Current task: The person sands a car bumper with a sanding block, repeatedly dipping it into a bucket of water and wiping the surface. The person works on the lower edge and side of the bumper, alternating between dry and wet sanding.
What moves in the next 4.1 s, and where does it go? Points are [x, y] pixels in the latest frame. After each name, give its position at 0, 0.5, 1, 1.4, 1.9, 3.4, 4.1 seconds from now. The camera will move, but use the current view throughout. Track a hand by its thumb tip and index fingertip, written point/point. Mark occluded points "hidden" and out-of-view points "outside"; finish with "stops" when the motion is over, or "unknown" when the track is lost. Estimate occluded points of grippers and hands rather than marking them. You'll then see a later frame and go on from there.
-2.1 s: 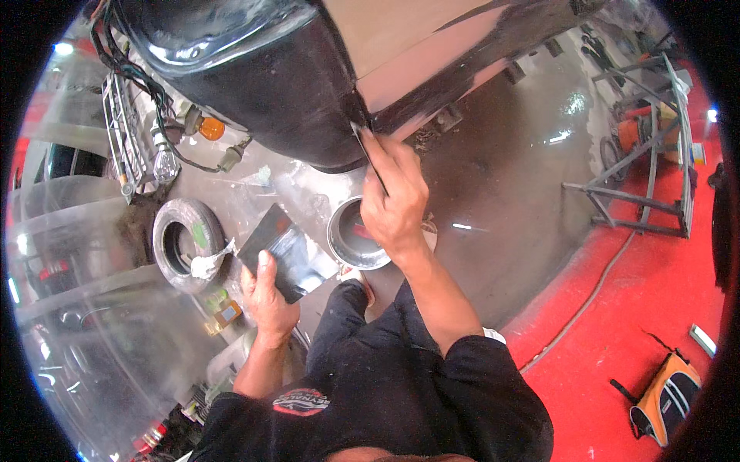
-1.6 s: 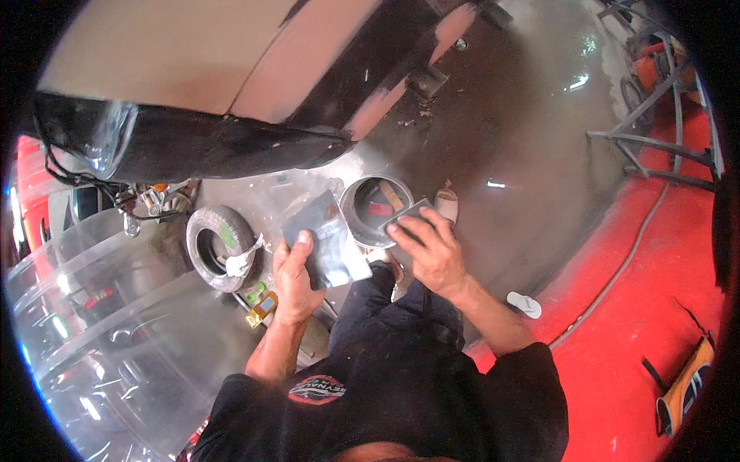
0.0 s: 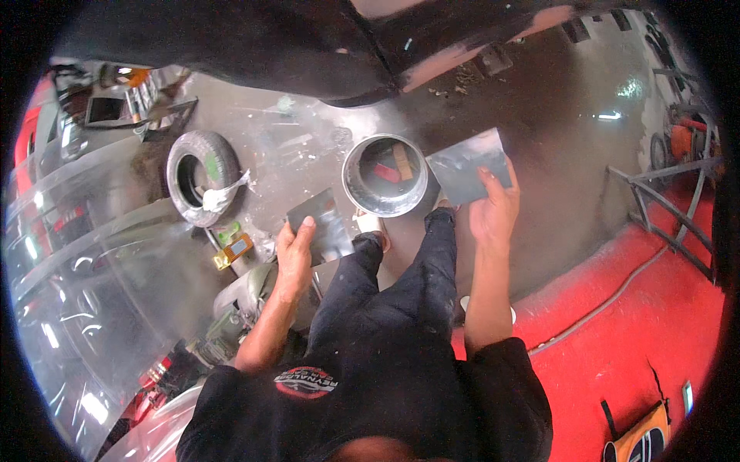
metal putty spreader with rust spot: [320, 228] [342, 257] [331, 252] [331, 246] stops
metal putty spreader with pink filler: [469, 167] [469, 104] [466, 72] [451, 87] [441, 74] stops
left hand: [311, 220]/[315, 213] [337, 249]/[338, 248] [326, 244]/[328, 244] [325, 239]/[327, 240] stops
right hand: [485, 168]/[491, 147] [471, 111]/[479, 91] [462, 84]/[466, 59] [431, 106]/[423, 89] [418, 91]/[414, 75] [417, 93]/[405, 79] [423, 96]/[410, 82]

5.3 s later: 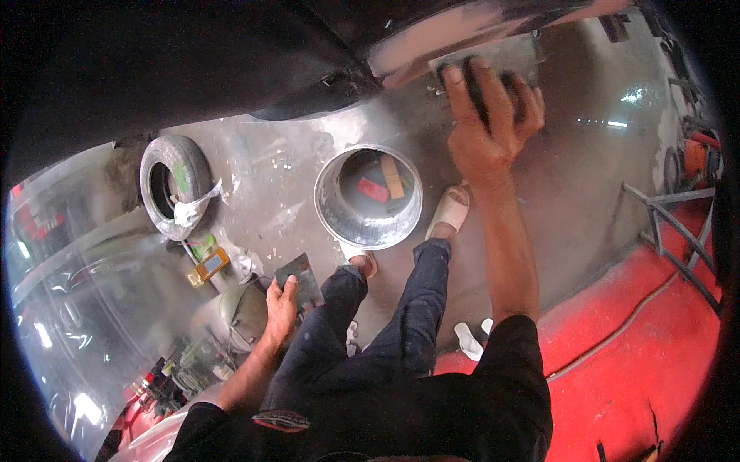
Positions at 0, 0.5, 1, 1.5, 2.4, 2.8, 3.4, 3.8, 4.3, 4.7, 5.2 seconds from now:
metal putty spreader with rust spot: [299, 284] [298, 286] [297, 280] [355, 274] [264, 222] [201, 223] [206, 235] [207, 228] [208, 231] [210, 225] [224, 220]
metal putty spreader with pink filler: [486, 72] [470, 76] [479, 54] [405, 282] [517, 96] [507, 50] [420, 70] [391, 117] [487, 42] [391, 92] [475, 89]
left hand: [292, 277]/[287, 276] [290, 278]/[291, 276] [288, 275]/[292, 271] [345, 252]/[347, 238] [268, 221]/[251, 218] [204, 220]/[200, 210] [209, 230]/[203, 223] [208, 224]/[202, 215] [210, 227]/[204, 221] [210, 221]/[206, 213] [222, 216]/[214, 211]
right hand: [442, 94]/[438, 72] [442, 101]/[427, 79] [456, 78]/[437, 55] [408, 331]/[389, 319] [508, 127]/[533, 82] [499, 83]/[523, 36] [407, 98]/[442, 43] [396, 134]/[420, 82] [477, 67]/[509, 17] [360, 129]/[394, 65] [459, 113]/[488, 75]

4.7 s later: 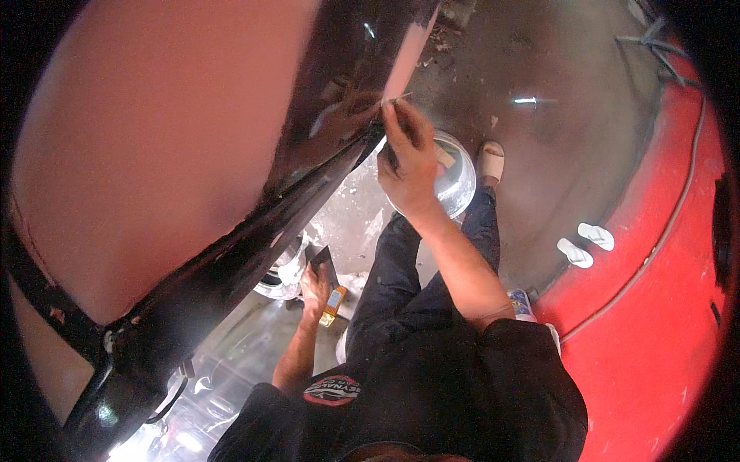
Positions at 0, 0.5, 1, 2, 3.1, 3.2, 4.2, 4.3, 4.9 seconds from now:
metal putty spreader with rust spot: [324, 268] [334, 257] [334, 263] [385, 236] [375, 230] [381, 228] [412, 222] [415, 224] [369, 248]
metal putty spreader with pink filler: [394, 119] [440, 79] [403, 89] [455, 208] [448, 172] [456, 196] [479, 215] [466, 235] [458, 185]
left hand: [323, 265]/[315, 261] [331, 255]/[322, 256] [333, 258]/[318, 258] [372, 224]/[374, 213] [362, 224]/[361, 216] [372, 222]/[366, 213] [406, 215]/[393, 204] [409, 216]/[396, 203] [367, 242]/[359, 248]
right hand: [392, 151]/[384, 106] [443, 100]/[441, 66] [408, 107]/[405, 69] [461, 235]/[445, 216] [461, 193]/[451, 160] [467, 215]/[451, 188] [485, 247]/[472, 225] [475, 259]/[457, 241] [474, 179]/[471, 151]

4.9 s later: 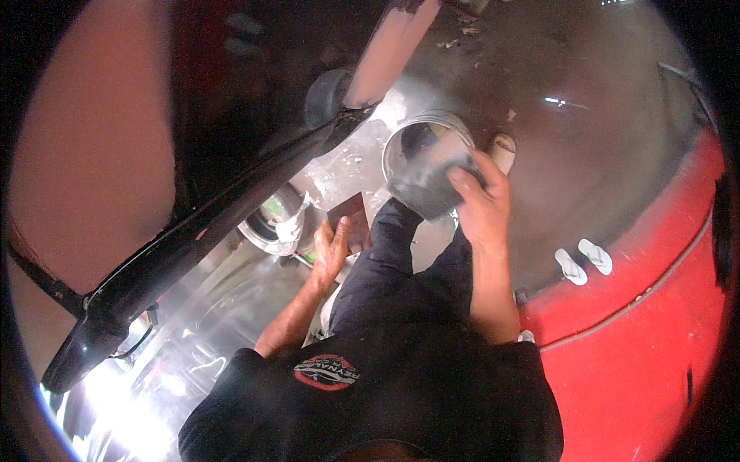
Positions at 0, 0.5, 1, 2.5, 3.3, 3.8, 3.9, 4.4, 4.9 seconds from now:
metal putty spreader with rust spot: [348, 223] [361, 240] [387, 243] [350, 176] [351, 177] [352, 177] [351, 174] stops
metal putty spreader with pink filler: [435, 177] [454, 208] [520, 212] [405, 85] [388, 75] [399, 65] [407, 71] [379, 75] [381, 84]
left hand: [346, 218]/[340, 221] [353, 235]/[356, 232] [375, 237]/[381, 233] [337, 181]/[334, 169] [337, 183]/[335, 171] [338, 183]/[335, 171] [338, 181]/[336, 170] [342, 176]/[340, 166] [342, 176]/[339, 165]
right hand: [452, 174]/[456, 144] [533, 180]/[454, 165] [584, 219]/[525, 165] [398, 95]/[377, 88] [383, 87]/[358, 83] [386, 84]/[373, 79] [398, 86]/[383, 81] [372, 88]/[350, 86] [378, 95]/[353, 95]

